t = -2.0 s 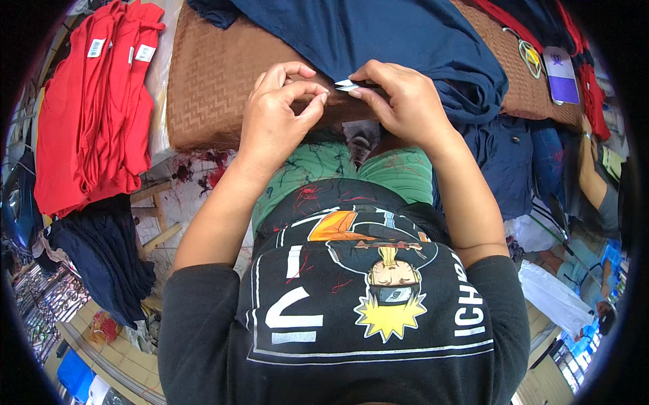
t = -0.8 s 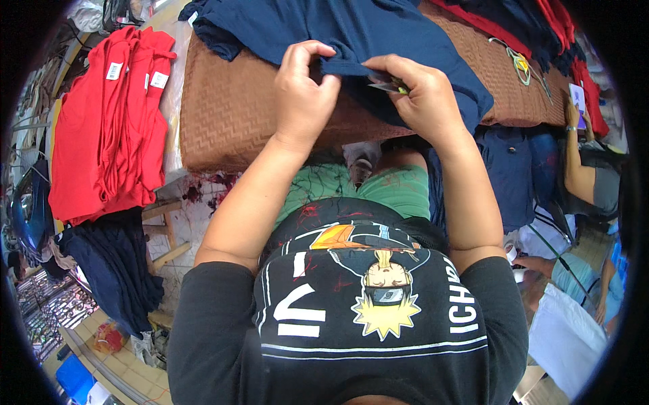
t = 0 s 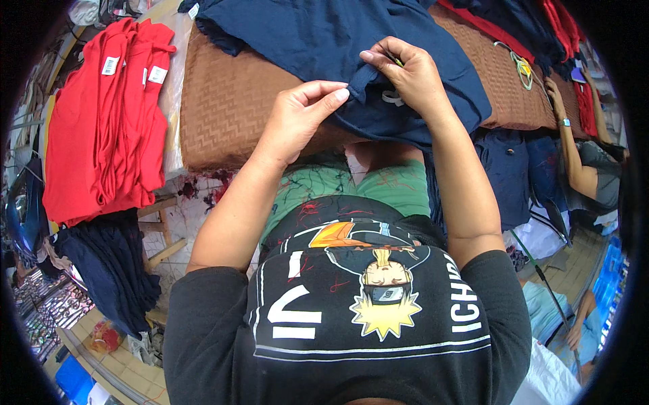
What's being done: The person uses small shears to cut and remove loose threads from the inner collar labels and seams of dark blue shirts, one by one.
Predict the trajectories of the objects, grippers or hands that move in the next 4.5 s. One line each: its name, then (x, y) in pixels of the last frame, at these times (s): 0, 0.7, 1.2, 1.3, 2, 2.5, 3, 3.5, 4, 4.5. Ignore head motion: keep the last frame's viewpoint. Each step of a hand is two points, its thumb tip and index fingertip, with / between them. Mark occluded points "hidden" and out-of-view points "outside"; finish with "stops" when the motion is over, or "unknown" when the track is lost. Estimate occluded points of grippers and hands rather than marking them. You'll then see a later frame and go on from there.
small thread shears: (393, 59) (437, 54) (487, 81) (528, 274) (411, 107) (460, 79) (489, 64) (493, 74) stops
dark blue shirt: (340, 51) (348, 29) (313, 42) (313, 42) (306, 20) hidden (316, 39) outside (149, 15) (117, 168)
left hand: (343, 93)/(348, 91) (315, 37)/(308, 15) outside unknown
right hand: (361, 56)/(371, 54) (409, 40)/(415, 36) (464, 73)/(458, 70) (505, 304)/(477, 293) (403, 116)/(420, 90) unknown

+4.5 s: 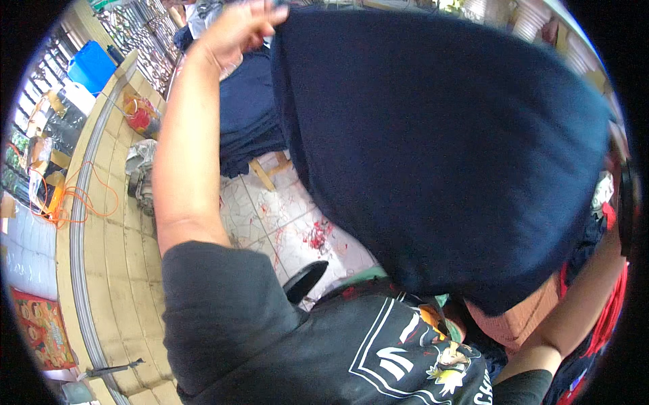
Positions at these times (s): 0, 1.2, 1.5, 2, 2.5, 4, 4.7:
small thread shears: (542, 338) (542, 338) (542, 337) (541, 336) (567, 323) (577, 310) (527, 324)
dark blue shirt: (441, 147) (359, 145) stops
dark blue shirt: (537, 184) (537, 184) (537, 184) (513, 191) (518, 205) (493, 225) (487, 223)
left hand: outside/(272, 1) outside (524, 163)/(527, 153) (510, 155)/(494, 134) (535, 279)/(525, 271) (612, 144)/(607, 139) (508, 301)/(510, 297)

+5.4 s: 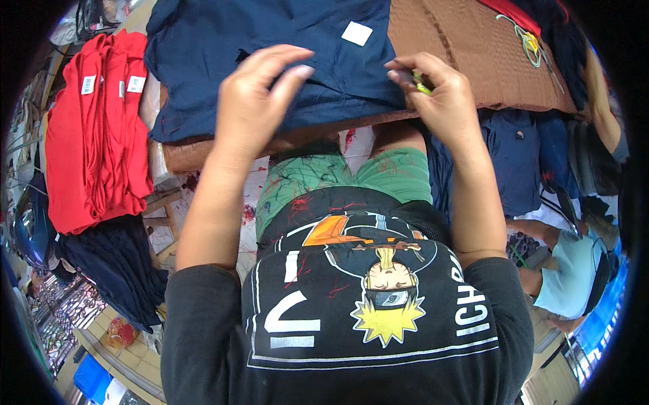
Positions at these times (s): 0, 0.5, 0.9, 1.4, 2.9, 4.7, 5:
small thread shears: (416, 82) (395, 103) (366, 66) (355, 76) (428, 76) (383, 86) (384, 87)
dark blue shirt: (269, 51) (261, 59) (253, 65) (241, 71) (292, 69) (267, 62) (265, 63)
left hand: (301, 72)/(299, 52) (317, 74)/(319, 61) (334, 82)/(337, 62) (330, 67)/(328, 66) (311, 50)/(309, 38) (353, 56)/(352, 55) (355, 56)/(352, 56)
right hand: (400, 83)/(397, 66) (382, 105)/(387, 89) (365, 74)/(365, 60) (363, 81)/(360, 73) (411, 73)/(419, 64) (381, 90)/(381, 79) (382, 90)/(382, 79)

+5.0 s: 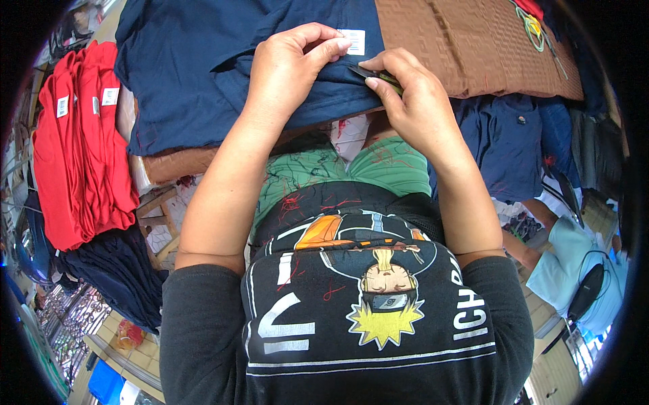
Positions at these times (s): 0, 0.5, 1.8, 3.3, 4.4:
small thread shears: (373, 76) (362, 79) (458, 128) (252, 55) (240, 95)
left hand: (340, 43)/(336, 42) (336, 38)/(333, 39) (255, 139)/(264, 114) (158, 110)/(148, 95) (204, 120)/(201, 115)
right hand: (371, 80)/(371, 68) (363, 84)/(363, 71) (437, 149)/(426, 141) (241, 71)/(244, 40) (236, 104)/(233, 92)

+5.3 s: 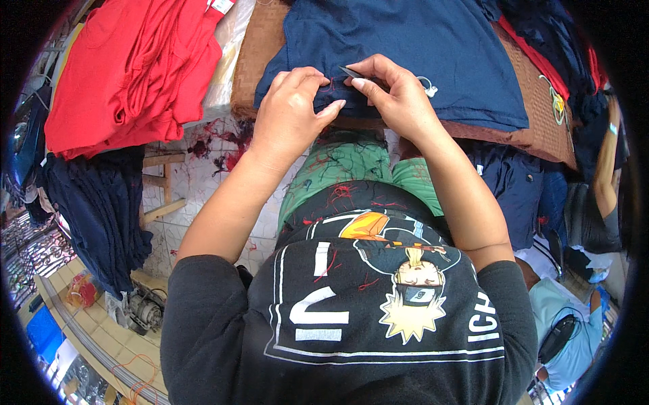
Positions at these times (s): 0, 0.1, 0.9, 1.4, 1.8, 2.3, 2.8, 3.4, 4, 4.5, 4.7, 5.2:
small thread shears: hidden hidden (354, 86) (347, 67) (355, 85) (358, 113) (460, 53) (368, 54) (365, 65) (367, 69) (365, 72) (392, 46)
dark blue shirt: (401, 49) (401, 49) (400, 48) (404, 46) (397, 49) (388, 44) (391, 33) (407, 31) (404, 36) stops
left hand: (336, 100)/(325, 84) (336, 100)/(325, 84) (316, 70)/(316, 73) (291, 117)/(280, 112) (264, 85)/(256, 69) (278, 98)/(283, 80) (267, 53)/(272, 49) (334, 66)/(339, 52) (347, 70)/(342, 60) (344, 77)/(337, 73) (338, 67)/(332, 71) (231, 43)/(257, 60)

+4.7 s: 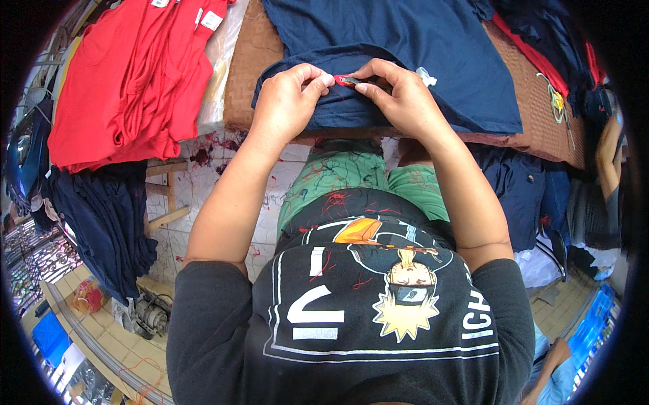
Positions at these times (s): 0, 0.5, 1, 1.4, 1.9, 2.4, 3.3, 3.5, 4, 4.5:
small thread shears: (355, 82) (380, 55) (423, 43) (437, 44) (442, 48) (452, 50) (514, 46) outside outside (473, 102)
dark blue shirt: (396, 46) (389, 44) (389, 44) (389, 44) (389, 44) (389, 44) (389, 44) outside outside (324, 41)
left hand: (328, 78)/(324, 82) (191, 100)/(233, 93) (242, 52)/(247, 55) (173, 136)/(171, 158) (82, 195)/(98, 93) (200, 96)/outside (256, 17)/outside (324, 77)/(315, 42) (193, 41)/(201, 44) (401, 101)/(420, 83)
right hand: (361, 88)/(359, 78) (379, 63)/(380, 49) (419, 51)/(424, 35) (432, 52)/(436, 37) (436, 55)/(439, 40) (447, 56)/(450, 41) (497, 26)/(501, 22) outside outside (464, 97)/(458, 85)

